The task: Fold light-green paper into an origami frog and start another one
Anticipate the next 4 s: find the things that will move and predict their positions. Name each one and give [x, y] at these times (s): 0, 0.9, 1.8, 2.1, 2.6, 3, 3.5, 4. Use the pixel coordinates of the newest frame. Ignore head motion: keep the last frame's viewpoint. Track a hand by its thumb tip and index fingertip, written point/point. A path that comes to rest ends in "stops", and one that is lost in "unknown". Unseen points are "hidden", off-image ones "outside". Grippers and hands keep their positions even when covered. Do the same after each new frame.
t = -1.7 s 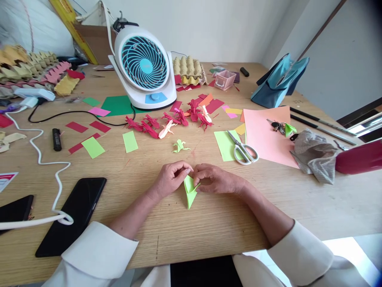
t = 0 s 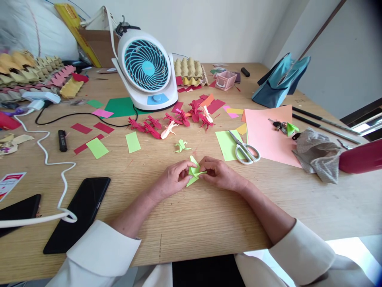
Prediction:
folded light-green origami paper: [194, 173] [198, 188] stops
left hand: [189, 176]/[196, 170] [197, 185]/[199, 181] [199, 187]/[198, 181] [198, 187]/[198, 180] [198, 181]/[197, 181] [198, 184]/[197, 183] [190, 182]/[188, 182] [190, 182]/[186, 183]
right hand: [200, 176]/[200, 177] [204, 181]/[203, 184] [204, 183]/[205, 187] [211, 179]/[216, 184] [209, 181]/[211, 183] [204, 185]/[208, 184] [206, 184]/[210, 184] [204, 181]/[210, 184]

